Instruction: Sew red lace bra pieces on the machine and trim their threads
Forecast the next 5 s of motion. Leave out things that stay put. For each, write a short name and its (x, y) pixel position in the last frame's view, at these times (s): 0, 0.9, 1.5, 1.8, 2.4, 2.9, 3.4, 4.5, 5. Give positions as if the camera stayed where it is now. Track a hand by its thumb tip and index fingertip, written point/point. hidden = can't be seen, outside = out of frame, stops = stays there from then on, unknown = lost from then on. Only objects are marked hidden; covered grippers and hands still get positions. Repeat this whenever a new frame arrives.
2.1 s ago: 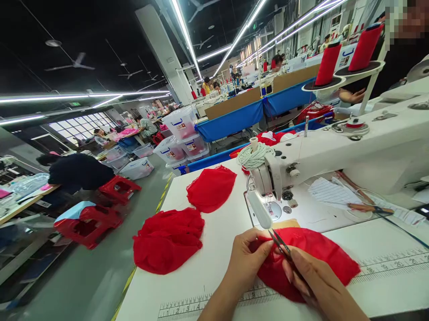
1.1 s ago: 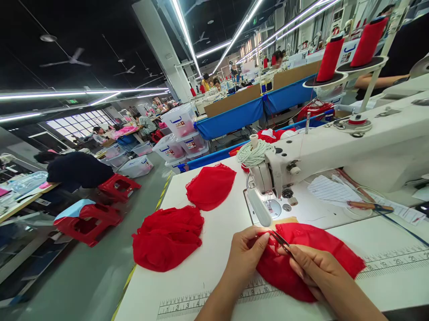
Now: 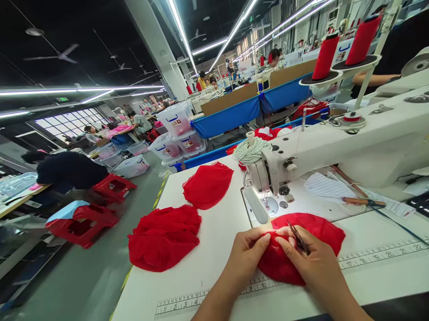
red-handled thread snips: (301, 243) (299, 244) (298, 245) (309, 243) (304, 261) (311, 255) (294, 243) (275, 261) (327, 250)
left hand: (274, 235)/(284, 241) (273, 232)/(282, 240) (273, 246)/(272, 232) (275, 245)/(271, 232) (273, 255)/(280, 247) (282, 251)/(286, 239) (265, 228)/(273, 230) (250, 222)/(258, 222) (186, 281)/(197, 295)

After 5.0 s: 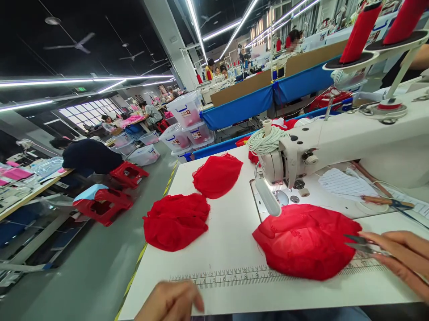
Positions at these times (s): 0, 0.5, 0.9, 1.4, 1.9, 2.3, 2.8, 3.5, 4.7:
red lace bra piece: (307, 241) (307, 242) (302, 246) (328, 272) (314, 272) (313, 274) (315, 278) (304, 272) (298, 278)
red-handled thread snips: (340, 246) (394, 240) stops
left hand: (198, 261)/(207, 274) (262, 253)/(272, 250) (289, 263)/(284, 279) (323, 275)/(306, 279) (312, 251)/(297, 253) (307, 248)/(296, 248) (318, 256)/(301, 251) (305, 252)/(302, 255) (293, 239)/(291, 251)

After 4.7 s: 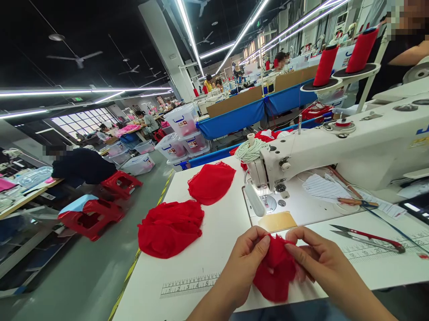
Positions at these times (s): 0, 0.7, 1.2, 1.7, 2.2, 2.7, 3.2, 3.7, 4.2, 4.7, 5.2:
red lace bra piece: (276, 267) (246, 236) (248, 226) (244, 220) (251, 208) (257, 203) (258, 204) (259, 203) (266, 201) stops
left hand: (273, 234)/(272, 246) (250, 255)/(256, 257) (261, 254)/(268, 256) (261, 242)/(264, 240) (258, 219)/(260, 206) (258, 209)/(260, 206) (260, 208)/(260, 208) (254, 208)/(257, 207) (253, 203)/(256, 201) (261, 209)/(267, 207) (268, 201)/(266, 211)
right hand: (284, 241)/(287, 250) (268, 243)/(266, 253) (272, 250)/(276, 258) (274, 238)/(268, 242) (279, 224)/(270, 227) (287, 223)/(275, 226) (287, 224)/(274, 222) (284, 221)/(276, 223) (290, 207)/(284, 211) (278, 204)/(280, 210) (274, 209)/(280, 212)

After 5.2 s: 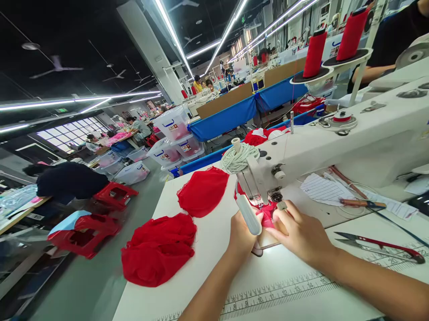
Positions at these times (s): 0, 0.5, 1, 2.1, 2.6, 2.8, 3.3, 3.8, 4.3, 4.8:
left hand: (264, 213)/(262, 225) (268, 216)/(263, 224) (264, 233)/(265, 245) (285, 258)/(268, 225) (256, 220)/(260, 215) (254, 218)/(260, 218) (257, 221)/(263, 224) (263, 220)/(264, 217) (256, 212)/(262, 217) (261, 214)/(262, 217)
right hand: (272, 221)/(278, 223) (283, 211)/(279, 216) (282, 230)/(272, 232) (285, 224)/(279, 227) (281, 209)/(277, 219) (275, 213)/(270, 220) (276, 216)/(280, 228) (272, 211)/(272, 216) (278, 205)/(275, 209) (274, 208)/(274, 212)

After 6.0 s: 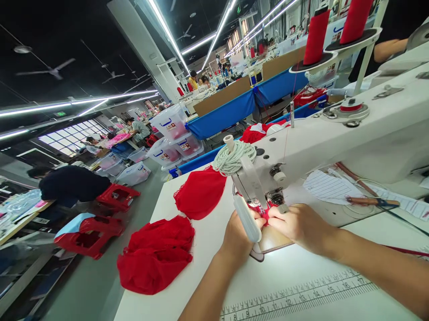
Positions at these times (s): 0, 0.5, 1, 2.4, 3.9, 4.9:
left hand: (259, 222)/(269, 224) (255, 232)/(265, 233) (256, 235)/(266, 230) (269, 241)/(265, 219) (277, 253)/(265, 218) (278, 253)/(265, 219)

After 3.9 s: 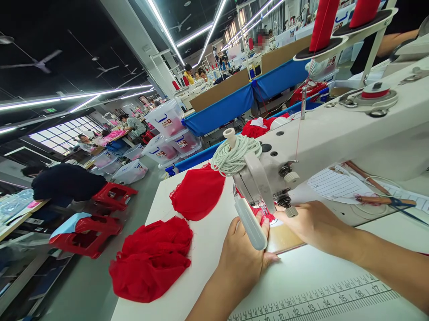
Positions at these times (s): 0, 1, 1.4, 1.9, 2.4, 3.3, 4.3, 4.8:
left hand: (284, 259)/(269, 220) (285, 259)/(268, 221) (286, 259)/(268, 220) (285, 260)/(269, 220) (285, 259)/(268, 221) (271, 233)/(269, 219) (267, 232)/(272, 222) (277, 247)/(270, 222)
right hand: (291, 221)/(291, 228) (289, 218)/(294, 227) (289, 218)/(293, 227) (289, 218)/(291, 226) (285, 207)/(287, 218) (285, 204)/(292, 215) (284, 212)/(283, 222) (283, 216)/(283, 227)

